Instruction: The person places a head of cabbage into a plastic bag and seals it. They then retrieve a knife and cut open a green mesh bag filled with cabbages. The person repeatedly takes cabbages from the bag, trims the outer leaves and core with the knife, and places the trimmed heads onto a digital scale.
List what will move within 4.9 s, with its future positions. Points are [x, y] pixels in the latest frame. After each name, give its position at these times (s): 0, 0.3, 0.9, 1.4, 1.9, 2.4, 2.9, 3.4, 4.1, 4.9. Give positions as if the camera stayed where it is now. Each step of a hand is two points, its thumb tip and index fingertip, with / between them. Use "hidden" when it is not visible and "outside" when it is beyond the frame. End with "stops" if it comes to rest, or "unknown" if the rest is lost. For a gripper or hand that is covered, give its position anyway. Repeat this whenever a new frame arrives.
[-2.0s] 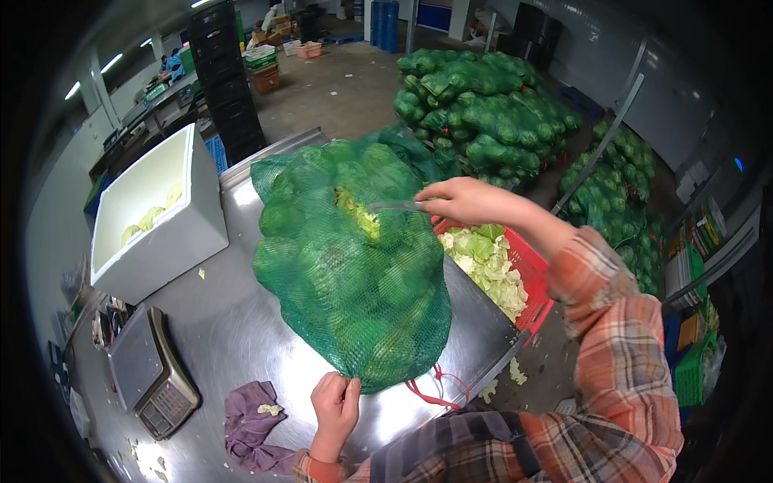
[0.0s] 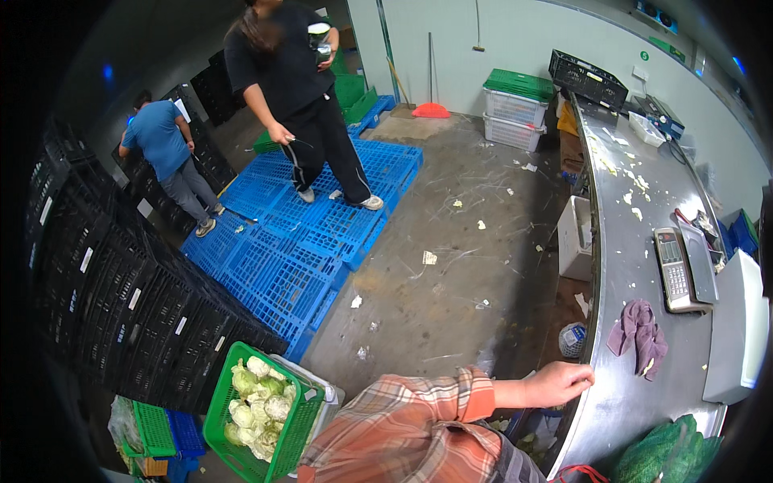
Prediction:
curved knife with dark wooden handle: hidden [623, 438] [603, 409] [601, 441] [592, 472] [613, 437] [622, 417] [622, 405] [606, 323] [631, 316]
curved knife with light wooden handle: hidden hidden [625, 303] [625, 303] [625, 303] [625, 303] [620, 299] [633, 301] [557, 243] hidden
left hand: [588, 386]/[592, 381] [557, 367]/[557, 365] [527, 373]/[531, 372] [537, 389]/[538, 390] [554, 404]/[555, 405] [572, 361]/[571, 363] [615, 306]/[598, 306] [616, 306]/[610, 315] [535, 256]/[543, 265] [570, 309]/[571, 309]

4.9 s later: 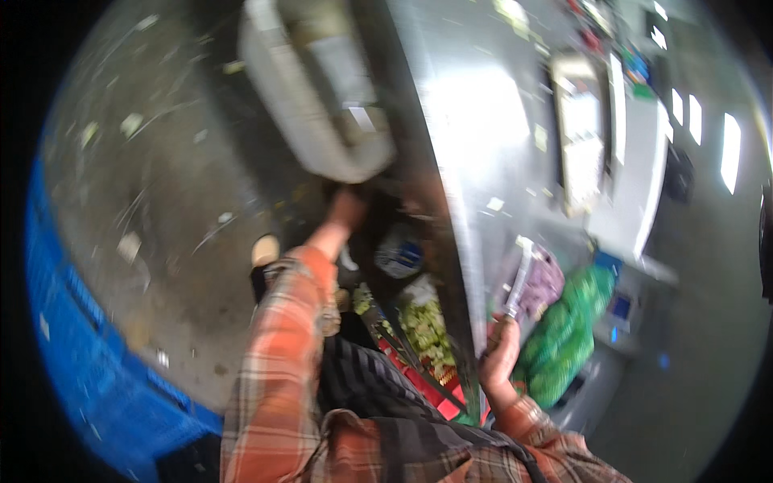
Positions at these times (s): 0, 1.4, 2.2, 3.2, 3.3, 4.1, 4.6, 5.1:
green mesh bag of cabbages: [565, 336] [565, 336] [562, 341] [570, 367] [569, 366] [559, 347] stops
curved knife with dark wooden handle: [517, 287] [506, 285] [546, 390] [534, 403] [528, 412] [524, 388] [511, 397] [522, 407]
purple cloth: [540, 281] [540, 281] [540, 281] [540, 281] [540, 281] [540, 281] [514, 304] [534, 301]
left hand: [362, 197]/[362, 189] [292, 300]/[294, 287] [571, 356]/[575, 355] [563, 378]/[568, 378] [568, 371]/[574, 372] [512, 356]/[538, 358] [503, 275]/[520, 265] [558, 366]/[570, 359]
right hand: [512, 324]/[495, 317] [497, 320]/[485, 305] [539, 399]/[537, 390] [524, 417]/[530, 408] [517, 426]/[524, 416] [512, 391]/[510, 386] [503, 404]/[503, 396] [513, 418]/[512, 411]

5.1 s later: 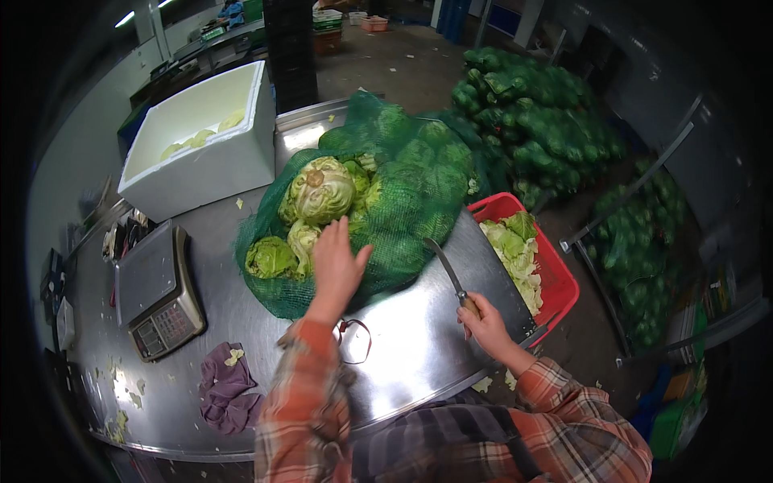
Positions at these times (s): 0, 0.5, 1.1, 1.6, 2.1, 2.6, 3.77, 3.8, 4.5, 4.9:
curved knife with dark wooden handle: [455, 283] [397, 277] [425, 323] [345, 148] [464, 272] [471, 310] [467, 302] [471, 307] [501, 268] [475, 263]
head of cabbage: [321, 191] [321, 191] [321, 191] [326, 189] [433, 289] [459, 315] [476, 298] [481, 300] [466, 304] [470, 296]
cabbage stem slice: hidden hidden hidden hidden hidden hidden [512, 263] [512, 263] [535, 262] [535, 239]
left hand: [359, 250]/[345, 229] [380, 324]/[381, 324] [366, 366]/[360, 362] [318, 214]/[286, 203] [419, 338]/[382, 280] [447, 329]/[403, 306] [474, 310]/[433, 290] [473, 315]/[434, 292] [462, 319]/[415, 299] [460, 311]/[418, 294]
right hand: [461, 311]/[460, 300] [423, 302]/[409, 279] [448, 341]/[439, 322] [334, 177]/[340, 181] [459, 294]/[447, 286] [483, 329]/[482, 312] [481, 315]/[476, 306] [481, 316]/[477, 310] [504, 287]/[503, 288] [478, 281]/[471, 273]

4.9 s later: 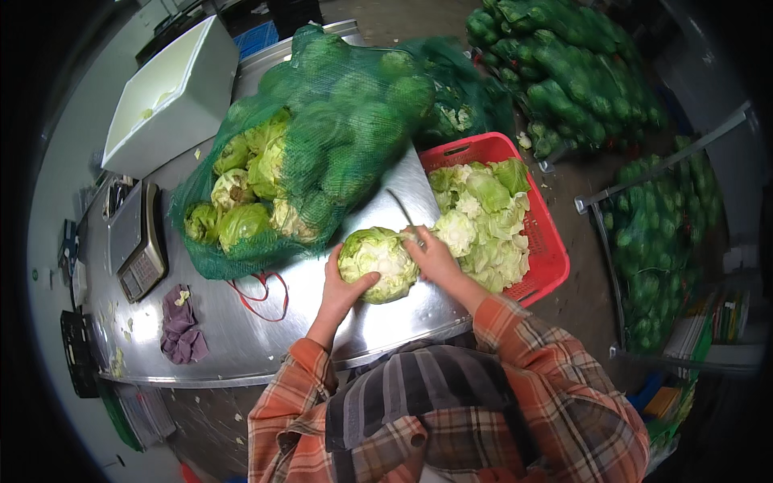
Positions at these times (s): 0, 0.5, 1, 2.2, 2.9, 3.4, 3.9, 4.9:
curved knife with dark wooden handle: [408, 221] [428, 231] [373, 244] [464, 223] [436, 236] [418, 245] hidden hidden
head of cabbage: [377, 264] [340, 284] [374, 262] [428, 281] [408, 296] [400, 283] [396, 273] [370, 275]
left hand: [374, 278]/[340, 248] [341, 310]/[318, 260] [370, 274]/[342, 250] [415, 292]/[390, 263] [396, 324]/[366, 286] [404, 302]/[373, 264] [402, 293]/[364, 255] [383, 298]/[338, 263]
right hand: [404, 245]/[405, 232] [431, 225]/[433, 215] [387, 256]/[379, 230] [461, 236]/[470, 228] [450, 288]/[459, 262] [419, 249]/[424, 237] [420, 282]/[433, 247] [411, 254]/[419, 219]

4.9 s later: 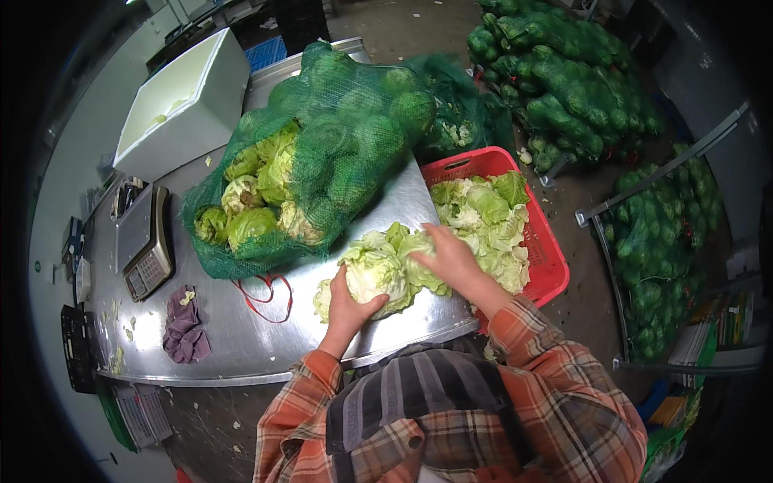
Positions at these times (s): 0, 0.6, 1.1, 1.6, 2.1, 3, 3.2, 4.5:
curved knife with dark wooden handle: hidden [363, 259] [385, 257] [406, 255] [425, 253] [401, 249] [395, 248] [363, 260]
head of cabbage: [373, 278] [374, 301] [359, 305] [380, 282] [379, 291] [390, 289] [396, 290] [369, 321]
left hand: [385, 300]/[343, 266] [393, 330]/[360, 280] [355, 315]/[332, 288] [390, 300]/[347, 271] [387, 316]/[347, 279] [390, 319]/[361, 270] [394, 318]/[372, 268] [373, 351]/[332, 300]
right hand: [414, 257]/[421, 224] [385, 271]/[390, 263] [427, 235]/[436, 221] [405, 278]/[409, 254] [429, 265]/[440, 281] [407, 274]/[418, 240] [395, 273]/[400, 255] [371, 283]/[371, 273]

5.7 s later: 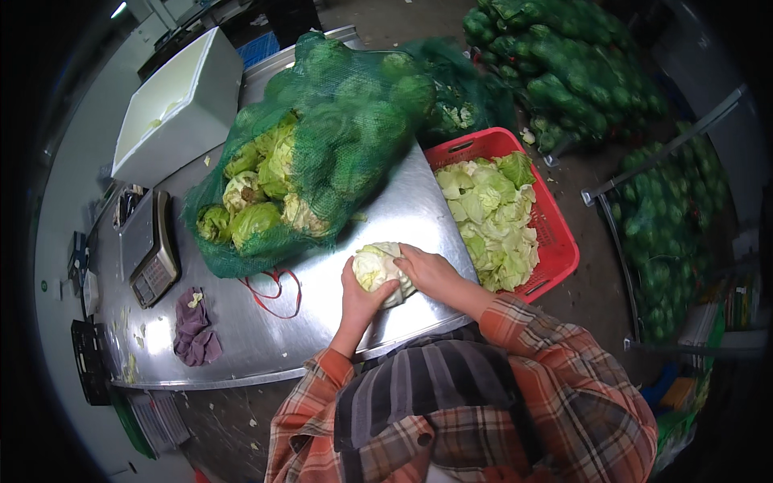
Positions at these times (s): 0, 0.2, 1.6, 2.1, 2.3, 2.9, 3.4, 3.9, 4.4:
curved knife with dark wooden handle: [389, 227] [393, 223] [387, 231] [395, 272] [401, 258] hidden hidden hidden hidden
head of cabbage: [383, 273] [388, 265] [374, 293] [380, 274] [385, 272] [367, 295] [380, 296] [352, 296] [381, 270]
left hand: [394, 284]/[353, 259] [399, 279]/[358, 250] [378, 326]/[352, 277] [404, 292]/[352, 261] [404, 296]/[356, 261] [375, 330]/[337, 286] [386, 322]/[347, 274] [336, 294]/[334, 288] [388, 290]/[345, 258]
right hand: [400, 261]/[402, 249] [405, 234]/[408, 239] [389, 255]/[394, 246] [402, 278]/[409, 250] [407, 261]/[412, 250] [386, 287]/[392, 235] [376, 269]/[385, 254] [410, 264]/[412, 240] [400, 263]/[403, 241]

